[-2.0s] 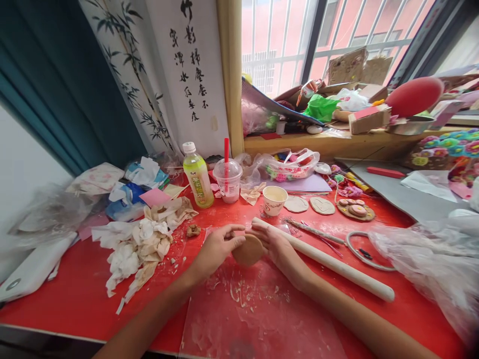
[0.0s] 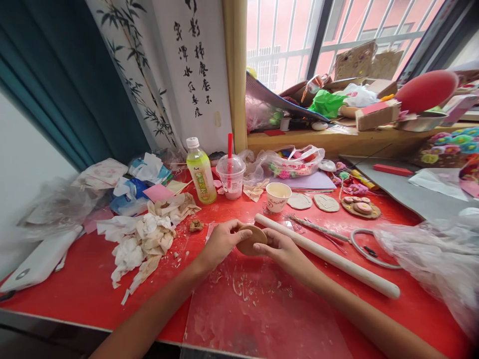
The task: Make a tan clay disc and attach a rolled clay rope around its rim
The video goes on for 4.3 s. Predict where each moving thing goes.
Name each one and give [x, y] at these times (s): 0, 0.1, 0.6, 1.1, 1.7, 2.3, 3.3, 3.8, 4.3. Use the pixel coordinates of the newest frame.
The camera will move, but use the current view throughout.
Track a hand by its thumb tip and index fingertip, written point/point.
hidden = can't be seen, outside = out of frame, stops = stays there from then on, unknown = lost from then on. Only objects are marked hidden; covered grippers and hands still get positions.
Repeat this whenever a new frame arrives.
tan clay disc: [251, 239] [251, 240] [251, 237] [251, 238] [252, 237] [265, 222] [259, 234] [260, 237] [256, 238]
left hand: [253, 231]/[250, 236] [251, 229]/[249, 234] [252, 230]/[248, 235] [257, 236]/[258, 232] [254, 232]/[253, 232] [231, 209]/[241, 215] [259, 245]/[261, 232] [255, 229]/[261, 236] [255, 234]/[251, 237]
right hand: [253, 245]/[248, 240] [252, 246]/[244, 236] [255, 245]/[250, 240] [257, 241]/[255, 242] [255, 244]/[251, 240] [272, 229]/[267, 229] [265, 232]/[259, 233] [268, 225]/[257, 229] [262, 236]/[254, 229]

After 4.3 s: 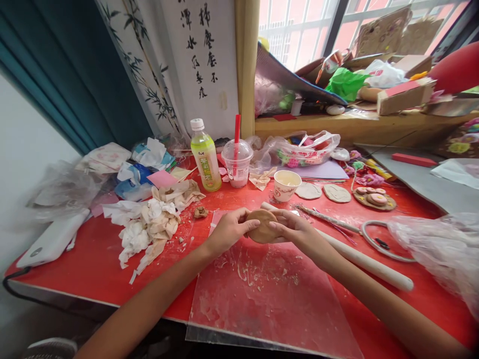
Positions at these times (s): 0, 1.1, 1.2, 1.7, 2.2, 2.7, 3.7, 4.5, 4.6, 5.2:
right hand: [269, 224]/[260, 216] [269, 224]/[263, 231] [269, 225]/[261, 220] [278, 226]/[295, 242] [274, 238]/[288, 252] [272, 219]/[262, 227] [271, 222]/[259, 223] [272, 222]/[257, 220] [270, 225]/[256, 221] [268, 235]/[258, 225]

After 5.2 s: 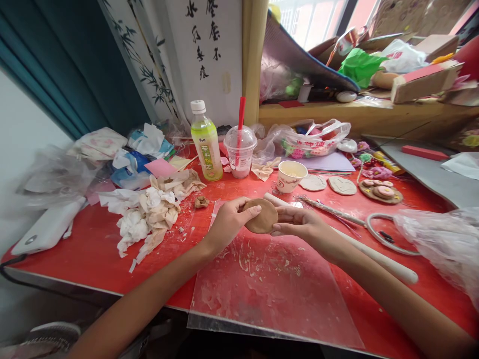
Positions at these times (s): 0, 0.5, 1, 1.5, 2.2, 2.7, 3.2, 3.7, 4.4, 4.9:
tan clay disc: [260, 215] [261, 214] [262, 216] [261, 216] [262, 217] [265, 219] [266, 216] [268, 221] [268, 225] [271, 221]
left hand: [262, 207]/[261, 211] [263, 207]/[261, 209] [267, 219]/[262, 210] [267, 215]/[260, 211] [267, 215]/[264, 210] [267, 219]/[262, 214] [268, 219]/[264, 214] [269, 224]/[269, 217] [267, 217]/[267, 219] [272, 224]/[267, 222]
right hand: [272, 226]/[262, 216] [271, 223]/[262, 215] [271, 219]/[265, 222] [268, 225]/[262, 221] [272, 219]/[269, 225] [273, 220]/[269, 225] [273, 218]/[270, 224] [271, 221]/[266, 218] [277, 211]/[270, 208] [276, 213]/[272, 216]

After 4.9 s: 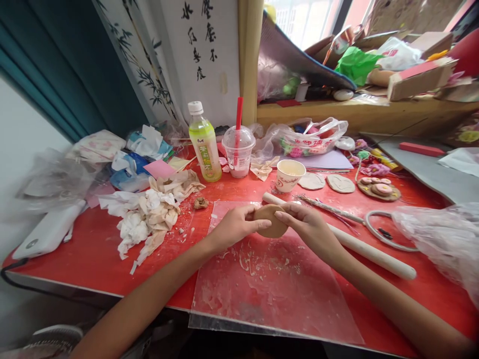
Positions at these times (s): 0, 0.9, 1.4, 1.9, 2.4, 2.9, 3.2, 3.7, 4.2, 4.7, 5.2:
left hand: [271, 223]/[266, 221] [268, 215]/[263, 216] [263, 204]/[266, 214] [262, 204]/[263, 215] [263, 206]/[270, 210] [261, 205]/[259, 218] [262, 205]/[259, 219] [262, 205]/[261, 216] [262, 207]/[254, 222] [261, 205]/[253, 221] [265, 207]/[256, 221]
right hand: [275, 212]/[271, 215] [270, 222]/[262, 219] [276, 210]/[267, 209] [276, 212]/[265, 213] [279, 209]/[266, 206] [276, 212]/[268, 216] [271, 217]/[265, 219] [276, 211]/[269, 216] [274, 219]/[264, 215] [274, 218]/[266, 219] [274, 215]/[263, 208]

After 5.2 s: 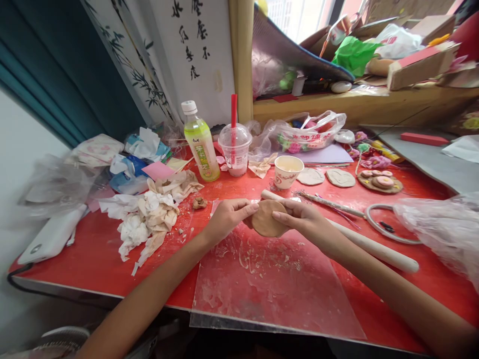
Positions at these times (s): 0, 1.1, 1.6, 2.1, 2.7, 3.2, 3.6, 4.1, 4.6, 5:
left hand: [262, 205]/[254, 220] [268, 214]/[267, 214] [264, 213]/[263, 211] [268, 216]/[261, 221] [263, 209]/[262, 215] [255, 195]/[265, 211] [255, 198]/[262, 213] [260, 209]/[268, 209] [260, 203]/[265, 214] [261, 212]/[270, 209]
right hand: [271, 213]/[261, 206] [271, 216]/[260, 202] [270, 213]/[264, 212] [272, 209]/[274, 216] [266, 221]/[258, 217] [270, 213]/[262, 206] [270, 213]/[261, 205] [272, 212]/[263, 208] stops

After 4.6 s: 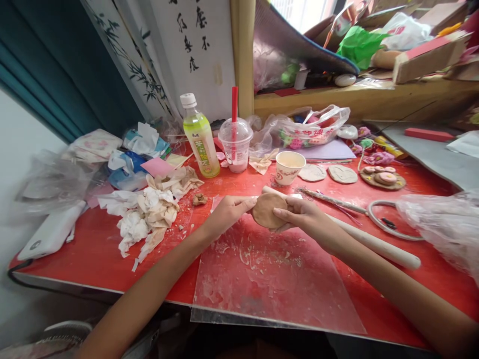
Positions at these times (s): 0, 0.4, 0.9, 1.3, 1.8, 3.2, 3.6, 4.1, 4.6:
tan clay disc: [269, 210] [271, 209] [270, 211] [274, 205] [272, 210] [273, 208] [270, 214] [268, 218] [264, 222]
left hand: [261, 199]/[266, 210] [262, 208]/[271, 205] [260, 200]/[265, 211] [267, 215]/[271, 205] [265, 211]/[264, 216] [264, 210]/[270, 209] stops
right hand: [272, 210]/[263, 206] [274, 207]/[264, 205] [272, 211]/[262, 205] [276, 204]/[267, 205] [273, 208]/[264, 209] [274, 206]/[265, 204] [271, 212]/[261, 198] [271, 217]/[259, 207] [267, 223]/[257, 208]

